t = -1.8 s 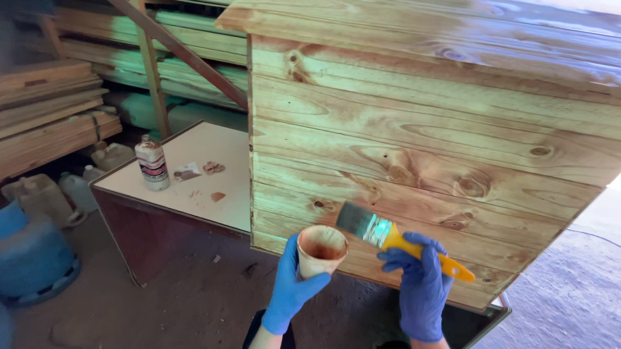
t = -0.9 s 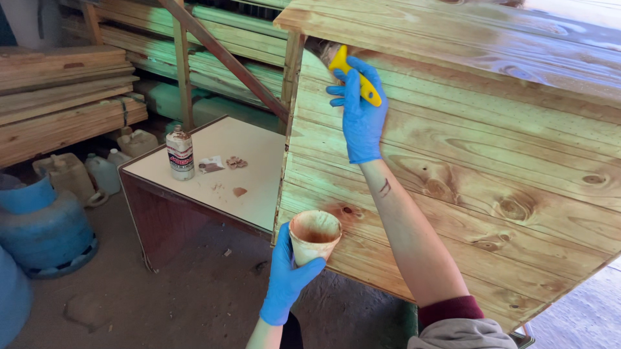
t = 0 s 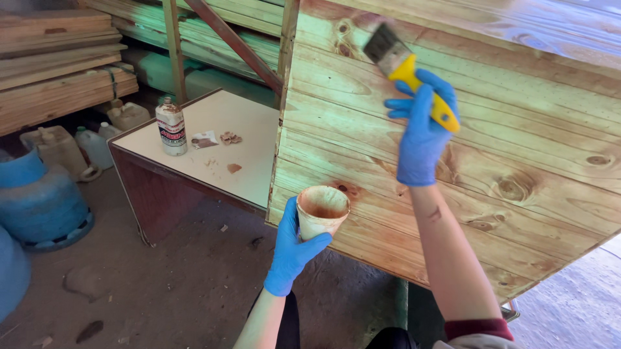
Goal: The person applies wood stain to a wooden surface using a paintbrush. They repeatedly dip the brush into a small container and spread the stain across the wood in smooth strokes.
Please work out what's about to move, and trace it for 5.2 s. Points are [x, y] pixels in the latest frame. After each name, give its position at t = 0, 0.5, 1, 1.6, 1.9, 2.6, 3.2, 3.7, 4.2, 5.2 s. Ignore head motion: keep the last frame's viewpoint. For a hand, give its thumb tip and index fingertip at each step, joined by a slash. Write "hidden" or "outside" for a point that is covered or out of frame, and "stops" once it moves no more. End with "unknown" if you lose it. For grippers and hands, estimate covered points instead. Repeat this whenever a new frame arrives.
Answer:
yellow-handled paintbrush: [406, 72] [335, 30] [324, 22] [329, 43] [355, 55] [352, 55] [456, 83] [440, 53] [460, 79] [433, 227]
stained paper cup: [321, 212] [307, 211] [303, 203] [296, 203] [298, 205] [300, 209] [314, 214] [322, 213] [323, 215] [339, 258]
left hand: [334, 235]/[316, 199] [317, 230]/[301, 198] [313, 221]/[295, 185] [305, 223]/[288, 189] [307, 225]/[292, 192] [309, 228]/[294, 191] [322, 233]/[308, 200] [329, 233]/[314, 199] [331, 234]/[317, 201] [347, 285]/[334, 237]
right hand: [426, 87]/[420, 76] [344, 44]/[345, 32] [336, 35]/[333, 21] [343, 52]/[337, 42] [369, 55]/[359, 53] [364, 57]/[357, 56] [478, 92]/[467, 89] [464, 65]/[455, 56] [488, 95]/[475, 88] [467, 231]/[459, 228]

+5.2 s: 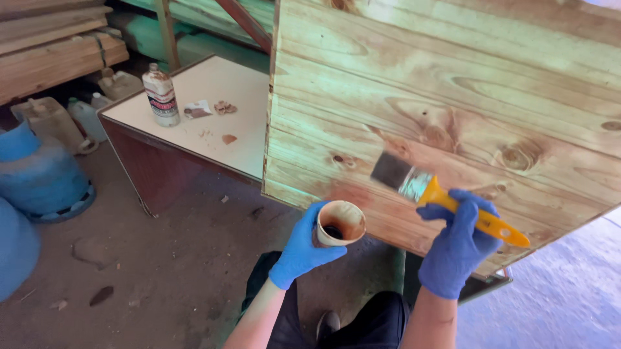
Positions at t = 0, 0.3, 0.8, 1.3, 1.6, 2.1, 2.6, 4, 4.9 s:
yellow-handled paintbrush: [435, 194] [415, 261] [375, 277] [364, 277] [370, 273] [373, 269] [386, 256] [475, 14] [441, 7]
stained paper cup: [339, 225] [349, 260] [349, 282] [348, 281] [348, 278] [345, 270] [333, 245] [353, 208] [356, 211]
left hand: [347, 251]/[334, 205] [354, 284]/[348, 238] [355, 302]/[349, 259] [356, 300]/[350, 260] [353, 299]/[346, 261] [354, 291]/[345, 254] [341, 264]/[333, 230] [363, 229]/[349, 188] [364, 231]/[352, 192]
right hand: [469, 198]/[462, 195] [447, 257]/[439, 259] [382, 267]/[382, 269] [364, 271]/[366, 272] [371, 268]/[372, 266] [377, 270]/[376, 268] [409, 261]/[401, 256] [505, 33]/[494, 21] [469, 20]/[458, 7]

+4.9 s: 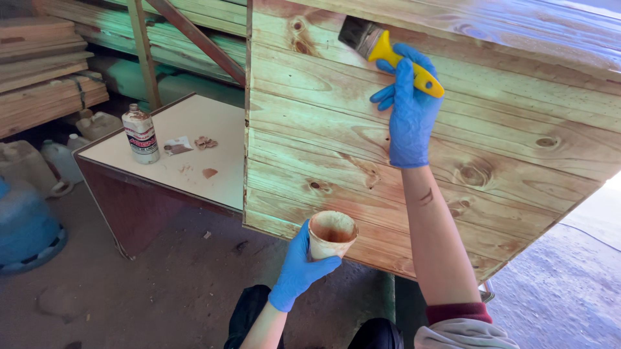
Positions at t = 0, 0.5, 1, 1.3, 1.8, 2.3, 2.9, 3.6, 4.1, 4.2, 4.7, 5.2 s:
yellow-handled paintbrush: [383, 50] [475, 73] [473, 94] [403, 77] [477, 97] [397, 73] [522, 110] [451, 83] [549, 112] [574, 120] [487, 78] [550, 86]
stained paper cup: [331, 236] [328, 236] [332, 235] [345, 217] [350, 183] [362, 187] [358, 193] [367, 198] [378, 202] [380, 203] [396, 203] [401, 203]
left hand: [339, 255]/[326, 218] [337, 255]/[327, 221] [341, 254]/[331, 220] [353, 236]/[340, 197] [359, 202]/[342, 164] [369, 205]/[358, 174] [366, 213]/[352, 174] [374, 221]/[363, 179] [384, 225]/[375, 184] [386, 226]/[375, 185] [401, 226]/[391, 184] [407, 228]/[396, 184]
right hand: [407, 61]/[398, 50] [503, 84]/[493, 76] [504, 111]/[497, 105] [425, 86]/[416, 77] [499, 105]/[495, 99] [417, 77]/[409, 71] [548, 121]/[544, 117] [481, 92]/[468, 83] [588, 123]/[575, 117] [614, 133]/[597, 129] [526, 90]/[506, 79] [593, 97]/[573, 89]

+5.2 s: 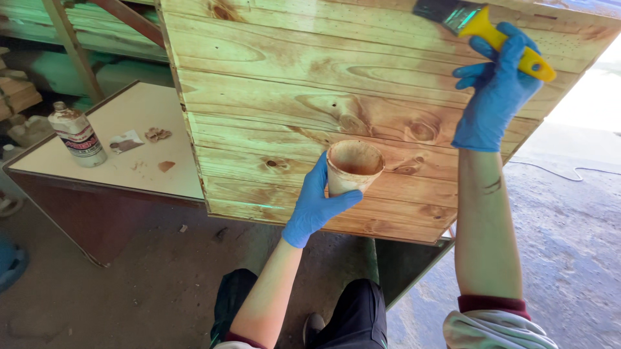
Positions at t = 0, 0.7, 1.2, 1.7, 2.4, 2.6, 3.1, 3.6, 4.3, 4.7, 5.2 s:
yellow-handled paintbrush: [480, 27] [504, 59] [457, 38] [539, 57] [552, 74] [494, 65] [484, 52] [531, 68] [517, 68] [512, 68] [547, 83]
stained paper cup: [353, 168] [359, 168] [355, 164] [365, 169] [364, 170] [363, 170] [355, 167] [360, 170] [360, 171] [368, 173] [376, 172]
left hand: [360, 191]/[346, 150] [366, 191]/[354, 151] [363, 187]/[348, 144] [371, 193]/[359, 152] [370, 194]/[360, 154] [370, 193]/[358, 152] [362, 191]/[349, 149] [367, 194]/[353, 149] [366, 196]/[353, 152] [374, 199]/[361, 154] [382, 196]/[372, 155]
right hand: [518, 35]/[501, 28] [545, 72]/[524, 66] [489, 50]/[477, 41] [573, 75]/[558, 64] [558, 93]/[559, 78] [494, 83]/[495, 70] [516, 73]/[504, 59] [553, 89]/[546, 78] [537, 84]/[532, 89] [533, 87]/[527, 91] [565, 101]/[560, 105]

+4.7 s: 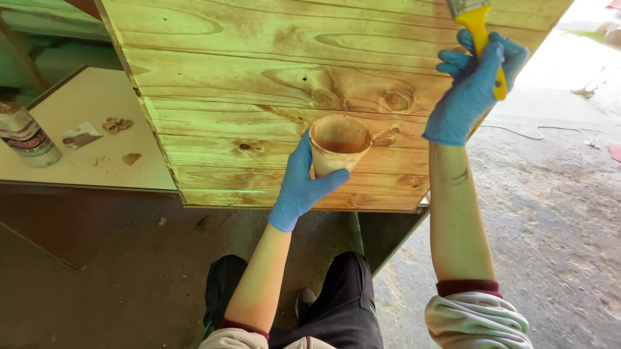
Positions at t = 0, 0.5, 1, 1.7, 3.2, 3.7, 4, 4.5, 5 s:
yellow-handled paintbrush: [475, 22] [509, 38] [432, 29] [520, 52] outside outside [325, 14] [447, 45] [386, 192]
stained paper cup: [339, 144] [346, 142] [348, 146] [352, 149] [201, 154] [212, 154] [241, 152] [284, 163] [315, 209]
left hand: [346, 170]/[330, 125] [354, 167]/[342, 126] [357, 171]/[344, 131] [358, 172]/[346, 132] [219, 171]/[191, 133] [228, 174]/[202, 135] [253, 173]/[229, 133] [293, 186]/[274, 147] [321, 234]/[312, 192]
right hand: [496, 42]/[491, 47] [526, 55]/[522, 60] [454, 45]/[451, 44] [533, 66]/[531, 69] outside/[173, 9] [246, 6]/[245, 7] [344, 24]/[341, 27] [468, 61]/[464, 56] [421, 179]/[418, 185]

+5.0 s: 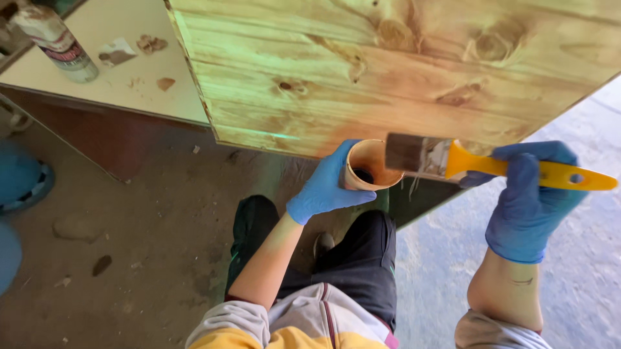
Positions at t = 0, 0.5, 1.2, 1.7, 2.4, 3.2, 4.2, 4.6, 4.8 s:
yellow-handled paintbrush: [466, 162] [397, 198] [402, 197] [449, 187] outside outside outside outside outside
stained paper cup: [372, 167] [376, 201] [377, 196] [397, 176] [473, 120] [464, 113] [484, 121] [511, 137] [502, 131]
left hand: [374, 196]/[370, 147] [377, 221]/[381, 178] [378, 220]/[378, 177] [397, 205]/[397, 160] [467, 156]/[471, 108] [464, 147]/[469, 95] [482, 155]/[490, 101] [512, 166]/[512, 116] [503, 159]/[505, 107]
right hand: [520, 154]/[512, 159] [403, 190]/[405, 187] [406, 198]/[408, 203] [467, 192]/[468, 188] outside outside outside outside outside

